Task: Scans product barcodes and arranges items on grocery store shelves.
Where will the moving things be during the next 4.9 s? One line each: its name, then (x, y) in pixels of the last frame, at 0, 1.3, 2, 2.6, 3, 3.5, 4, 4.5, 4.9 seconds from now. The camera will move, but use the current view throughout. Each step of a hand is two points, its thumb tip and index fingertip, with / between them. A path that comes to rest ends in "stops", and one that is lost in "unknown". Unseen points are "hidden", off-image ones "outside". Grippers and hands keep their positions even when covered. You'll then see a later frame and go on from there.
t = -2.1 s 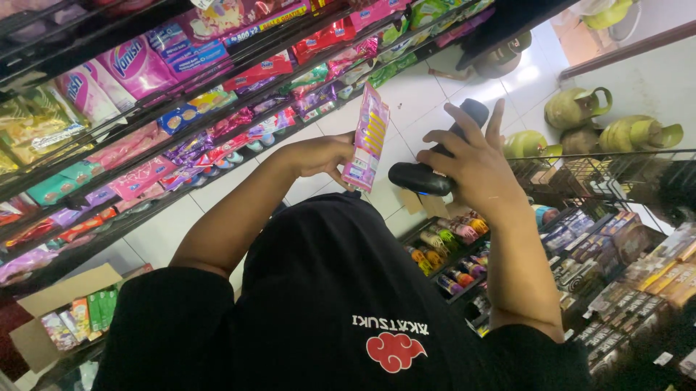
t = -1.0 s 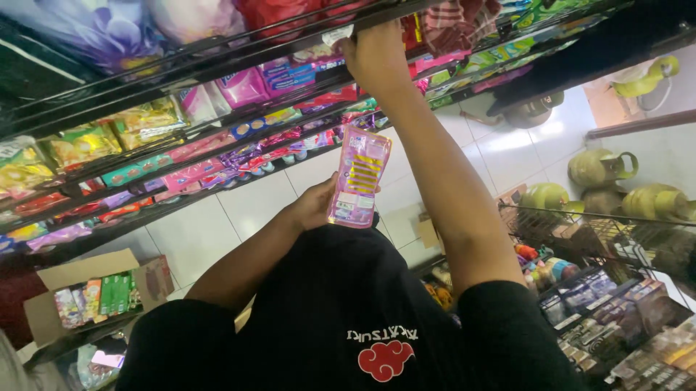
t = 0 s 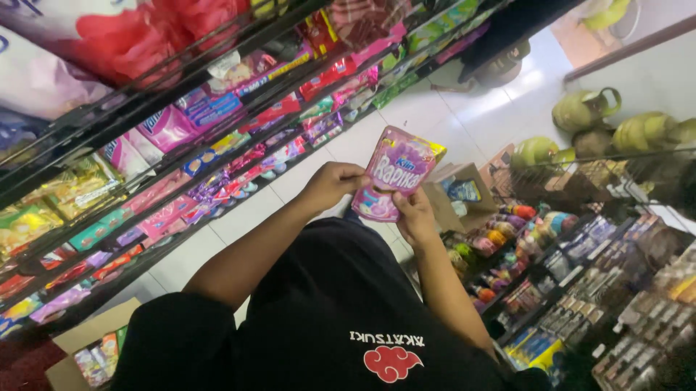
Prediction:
pink Rapika pouch: (397, 174) outside outside outside outside outside hidden hidden hidden
left hand: (368, 181)/(371, 179) (374, 77)/(380, 74) (410, 70)/(400, 9) (420, 77)/(408, 9) (413, 120)/(415, 76) (416, 196)/(416, 192) (459, 296)/(471, 310) (426, 229)/(423, 230) (414, 244)/(408, 238)
right hand: (395, 194)/(395, 176) outside outside outside outside (394, 271)/(396, 271) (414, 244)/(411, 246) (417, 215)/(416, 216) (410, 194)/(406, 196)

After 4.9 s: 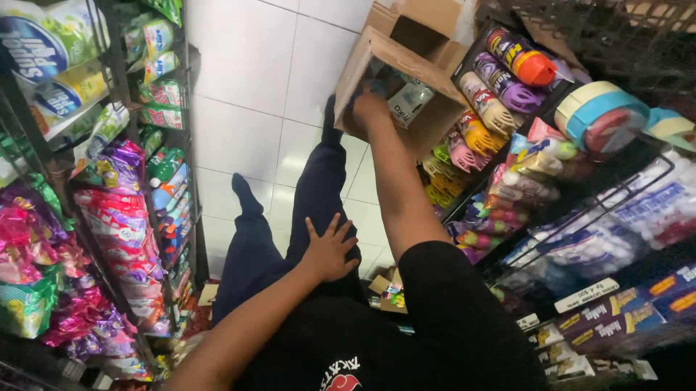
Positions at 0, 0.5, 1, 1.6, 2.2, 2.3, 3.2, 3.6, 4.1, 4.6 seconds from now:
light blue Rapika pouch: (373, 87) (364, 127) (281, 309) outside outside outside outside outside outside outside
left hand: (355, 264)/(353, 241) (350, 243)/(351, 226) (252, 204)/(301, 183) outside outside outside (250, 387)/(248, 336) (256, 329)/(263, 288) (91, 354)/(150, 359) (116, 370)/(129, 347)
right hand: (361, 105)/(361, 104) (362, 152)/(370, 138) (405, 262)/(363, 262) (291, 363)/(305, 345) outside outside outside outside outside outside

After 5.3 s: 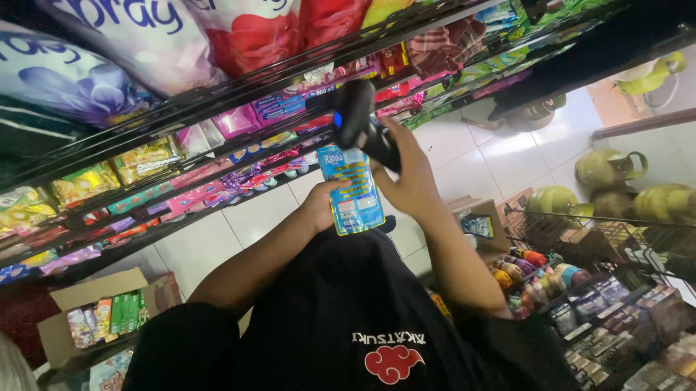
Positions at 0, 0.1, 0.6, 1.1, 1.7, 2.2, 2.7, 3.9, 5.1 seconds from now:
black barcode scanner: (361, 125) (397, 179) (461, 232) (464, 223) (466, 217) (375, 103) (352, 72) hidden hidden
light blue Rapika pouch: (350, 190) (351, 187) (404, 153) (431, 137) (426, 140) (385, 177) (354, 185) outside outside
left hand: (349, 181)/(362, 173) (351, 182)/(365, 174) (394, 165)/(409, 146) (422, 147)/(424, 130) (419, 146)/(420, 133) (342, 161)/(381, 154) (328, 162)/(372, 159) (486, 107)/(493, 97) (504, 132)/(506, 115)
right hand: (376, 163)/(388, 119) (396, 208)/(409, 173) (454, 257)/(459, 238) (464, 248)/(465, 230) (462, 239)/(466, 219) (390, 138)/(400, 108) (335, 129)/(350, 94) outside outside

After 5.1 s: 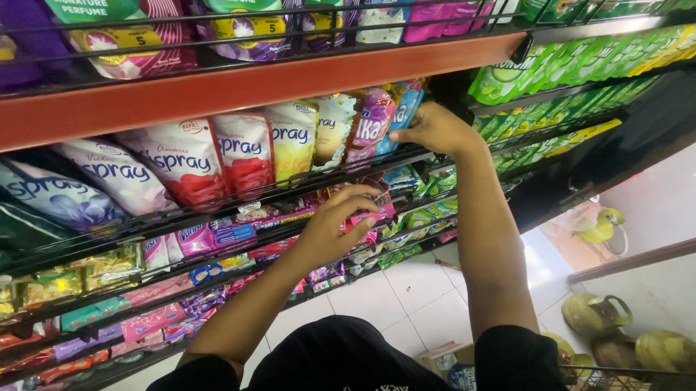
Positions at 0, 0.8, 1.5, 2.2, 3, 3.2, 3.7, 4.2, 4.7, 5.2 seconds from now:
light blue Rapika pouch: (402, 117) (402, 110) (381, 114) stops
left hand: (372, 223)/(373, 212) (361, 242)/(364, 230) (329, 224)/(328, 215) (310, 227)/(310, 220) (168, 227)/(155, 230) (156, 232)/(148, 232) (148, 231)/(142, 229) (120, 206)/(98, 212) (78, 212)/(60, 224) (22, 213)/outside
right hand: (395, 140)/(389, 127) (391, 141)/(387, 122) (342, 146)/(351, 128) (323, 152)/(335, 136) (241, 187)/(245, 172) (193, 195)/(202, 182) (174, 178)/(197, 180) (191, 181)/(204, 180) (187, 196)/(196, 175) (198, 197)/(202, 180)

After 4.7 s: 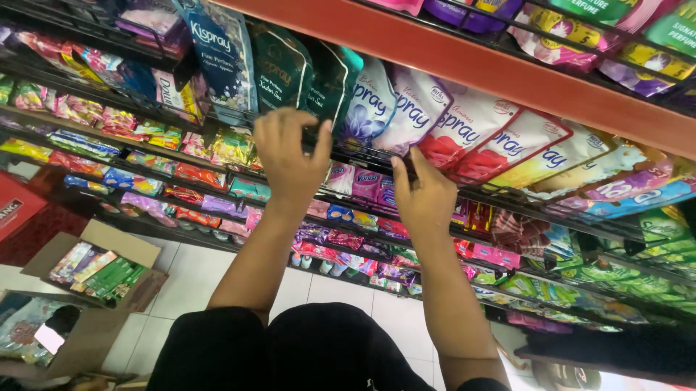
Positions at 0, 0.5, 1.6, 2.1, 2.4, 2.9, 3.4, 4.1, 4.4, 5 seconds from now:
left hand: (331, 126)/(317, 127) (297, 103)/(279, 102) (262, 105)/(241, 100) (259, 107)/(249, 109) (287, 113)/(266, 108) (358, 202)/(350, 199) (454, 365)/(454, 363) outside outside outside
right hand: (396, 160)/(412, 149) (407, 167)/(417, 155) (288, 118)/(308, 116) (286, 112)/(304, 108) (293, 151)/(310, 122) (381, 282)/(383, 274) (394, 385)/(391, 387) outside outside outside

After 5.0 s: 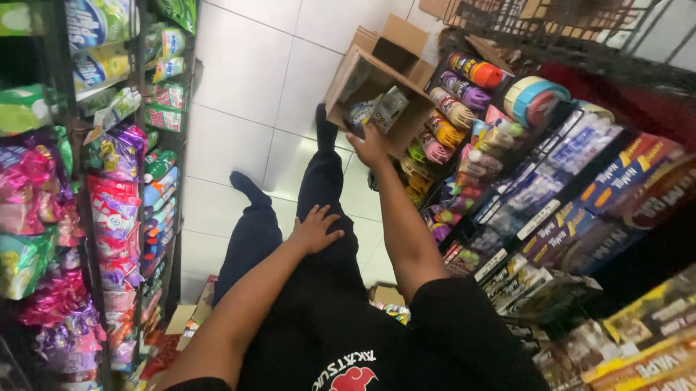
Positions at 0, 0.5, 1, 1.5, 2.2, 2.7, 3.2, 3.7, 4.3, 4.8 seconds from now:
black barcode scanner: hidden hidden hidden outside outside outside outside outside (189, 343) (199, 389)
blue and white Trika pouch: (367, 113) (303, 205) outside outside outside outside outside outside (32, 389) outside
left hand: (342, 234)/(337, 216) (260, 142)/(312, 139) (199, 368)/(155, 354) outside (30, 339)/(134, 294) (112, 344)/(123, 313) (106, 371)/(112, 340) outside (59, 336)/(53, 289) (17, 336)/(32, 286)
right hand: (348, 136)/(361, 122) (316, 287)/(310, 237) (291, 323)/(291, 305) outside outside outside outside outside (218, 379)/(228, 340) outside/(220, 380)

